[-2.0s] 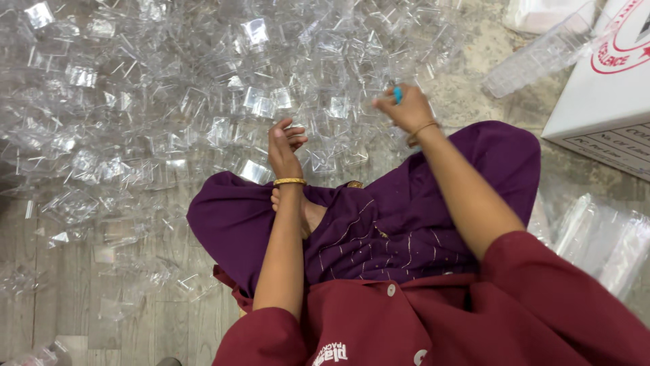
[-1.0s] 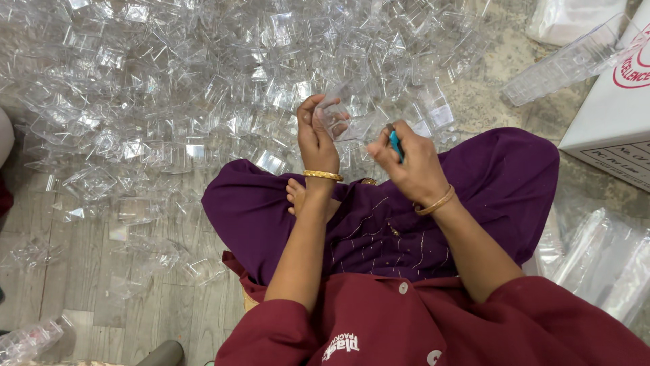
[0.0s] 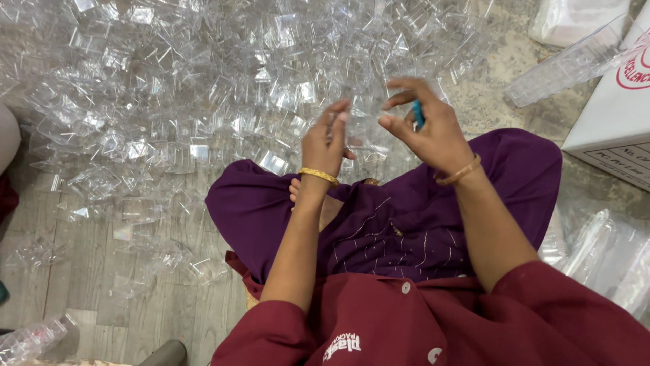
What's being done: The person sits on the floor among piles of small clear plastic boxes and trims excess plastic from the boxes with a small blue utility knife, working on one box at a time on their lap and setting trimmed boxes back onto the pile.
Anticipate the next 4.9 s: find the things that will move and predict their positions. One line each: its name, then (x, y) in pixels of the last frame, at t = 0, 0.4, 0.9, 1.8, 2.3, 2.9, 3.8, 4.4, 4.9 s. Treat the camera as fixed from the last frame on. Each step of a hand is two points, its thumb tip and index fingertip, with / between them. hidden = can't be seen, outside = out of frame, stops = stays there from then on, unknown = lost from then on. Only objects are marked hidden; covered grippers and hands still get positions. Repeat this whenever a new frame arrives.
blue utility knife: (417, 115) (402, 130) (397, 129) (392, 134) (395, 139) (423, 135) (441, 117) (439, 129) (649, 36)
small clear plastic box: (364, 110) (361, 132) (329, 122) (353, 110) (359, 118) (359, 108) (386, 106) (394, 114) (614, 36)
left hand: (340, 114)/(346, 99) (328, 115)/(347, 105) (280, 113)/(310, 104) (316, 103)/(330, 90) (323, 117)/(326, 99) (314, 108)/(333, 91) (362, 123)/(356, 94) (361, 107)/(355, 102) (318, 129)/(308, 106)
right hand: (382, 120)/(388, 97) (380, 124)/(383, 132) (386, 130)/(378, 129) (374, 133)/(389, 147) (362, 159)/(392, 143) (394, 129)/(402, 113) (393, 128)/(419, 92) (401, 136)/(438, 106) (608, 59)/(649, 37)

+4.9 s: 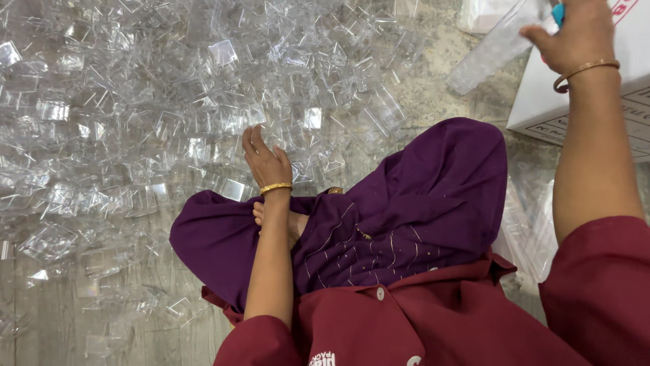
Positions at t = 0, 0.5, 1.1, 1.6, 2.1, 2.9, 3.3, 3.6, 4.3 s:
blue utility knife: (559, 14) (406, 97) (361, 142) (356, 127) (352, 130) (357, 132) (360, 133) (356, 139) (368, 139)
small clear plastic box: (272, 130) (276, 114) (314, 130) (307, 136) (311, 132) hidden hidden hidden hidden
small clear plastic box: hidden hidden hidden hidden hidden (295, 126) (321, 129) (321, 130) (319, 125)
left hand: (276, 146)/(260, 126) (295, 136)/(287, 133) (320, 153)/(302, 120) (308, 157)/(297, 130) (310, 152)/(296, 128) (308, 147)/(306, 143) (314, 149)/(301, 131) (312, 146)/(301, 110) (302, 131)/(291, 108)
right hand: (530, 40)/(559, 15) (382, 100)/(385, 85) (332, 149)/(326, 112) (340, 152)/(351, 135) (337, 135)/(351, 144) (485, 94)/(520, 44) (334, 158)/(334, 100) (330, 162)/(331, 106) (347, 138)/(345, 131)

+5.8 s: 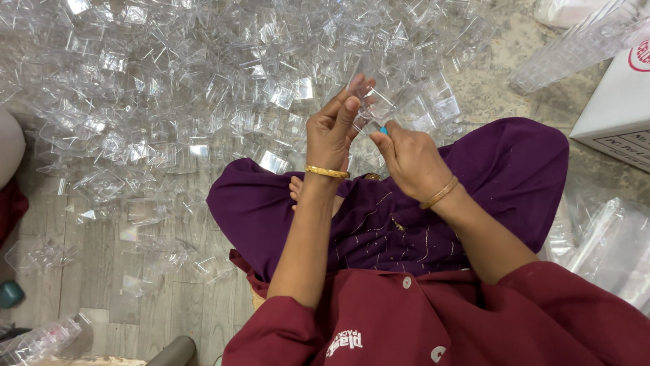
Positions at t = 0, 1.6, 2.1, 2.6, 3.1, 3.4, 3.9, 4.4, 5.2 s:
blue utility knife: (383, 131) (450, 108) (549, 78) outside (415, 113) (432, 124) (421, 138) (404, 138) hidden
small clear plastic box: (370, 102) (414, 92) hidden hidden hidden hidden hidden hidden hidden
small clear plastic box: (414, 110) (414, 110) (414, 110) (414, 110) (414, 108) (403, 113) (378, 129) (373, 130) hidden
left hand: (353, 101)/(359, 79) (389, 128)/(368, 89) (332, 126)/(337, 112) (326, 123)/(329, 111) (330, 124)/(336, 114) (360, 140)/(355, 111) (365, 134)/(364, 110) (357, 132)/(353, 113) (370, 158)/(371, 130)
right hand: (372, 134)/(388, 141) (445, 111)/(448, 93) outside (608, 47)/(619, 38) (410, 127)/(418, 108) (408, 127)/(416, 118) (392, 129)/(391, 130) (386, 138)/(379, 131) unknown

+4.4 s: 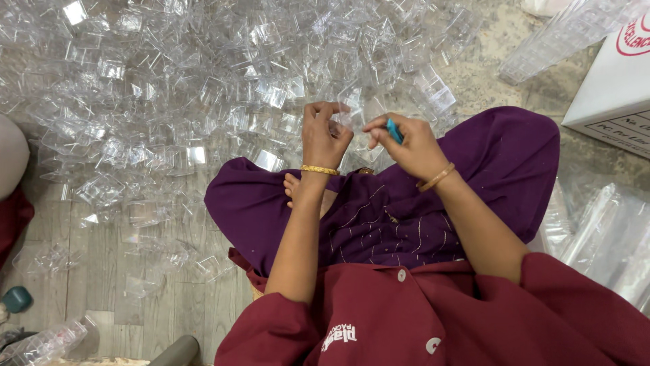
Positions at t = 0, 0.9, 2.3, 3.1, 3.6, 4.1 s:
blue utility knife: (394, 131) hidden (394, 124) (376, 127) (362, 140) (390, 120)
small clear plastic box: hidden hidden (348, 119) (341, 124) (329, 119) (370, 105)
left hand: (349, 128)/(344, 109) (364, 153)/(363, 126) (318, 122)/(325, 109) (335, 126)/(331, 108) (323, 121)/(321, 105) (321, 118)/(325, 100)

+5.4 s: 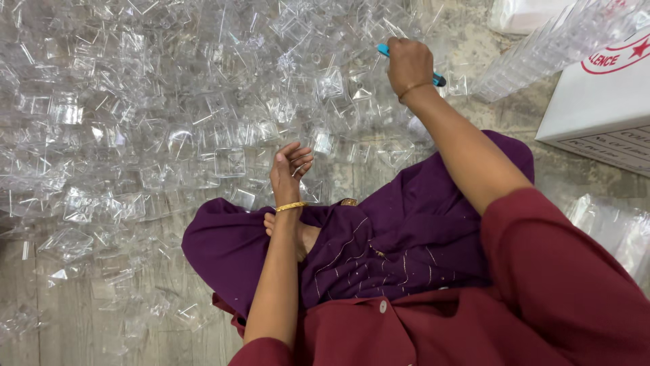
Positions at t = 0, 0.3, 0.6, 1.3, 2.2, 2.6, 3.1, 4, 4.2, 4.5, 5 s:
blue utility knife: (391, 53) (389, 94) (381, 138) (360, 155) (384, 182) (464, 88) (452, 80) (374, 160) (378, 169) (373, 149) (360, 156)
small clear plastic box: (381, 53) (360, 109) (334, 162) (315, 170) (326, 160) (465, 93) (448, 100) stops
small clear plastic box: hidden hidden hidden hidden hidden hidden hidden (334, 158) (335, 158) (319, 145) (333, 152)
left hand: (279, 153)/(296, 145) (288, 157)/(295, 141) (313, 160)/(318, 139) (306, 152)/(318, 150) (299, 158)/(294, 147) (300, 158)/(273, 135) (286, 159)/(264, 137) (343, 173)/(324, 141) (331, 168)/(320, 142) (312, 153)/(302, 146) (329, 165)/(317, 146)
right hand: (396, 52)/(392, 51) (373, 89)/(371, 87) (357, 140)/(354, 138) (356, 166)/(355, 166) (358, 185)/(361, 169) (471, 93)/(461, 85) (457, 89)/(450, 74) (356, 165)/(352, 156) (356, 171)/(351, 169) (362, 157)/(358, 142) (341, 174)/(344, 128)

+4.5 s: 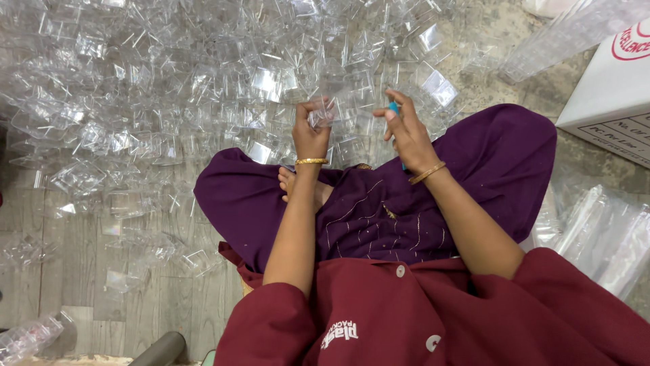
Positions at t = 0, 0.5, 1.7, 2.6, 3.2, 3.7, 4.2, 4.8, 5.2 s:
blue utility knife: (395, 112) (383, 115) (392, 117) (389, 106) (384, 110) (381, 107) (399, 113) (412, 107) (418, 105)
small clear plastic box: (340, 106) (354, 112) (360, 90) (361, 90) (363, 88) (355, 92) (357, 88) (363, 110) (358, 95)
left hand: (332, 114)/(323, 105) (347, 128)/(337, 107) (367, 110)/(342, 65) (380, 104)/(341, 63) (370, 104)/(342, 62) (372, 98)/(338, 65) (371, 107)/(335, 71) (359, 121)/(367, 95) (371, 121)/(326, 64)
right hand: (384, 118)/(381, 105) (362, 132)/(371, 83) (367, 125)/(383, 81) (362, 116)/(383, 117) (365, 109)/(383, 123) (357, 110)/(380, 122) (378, 110)/(396, 130) (385, 108)/(382, 88) (390, 102)/(393, 91)

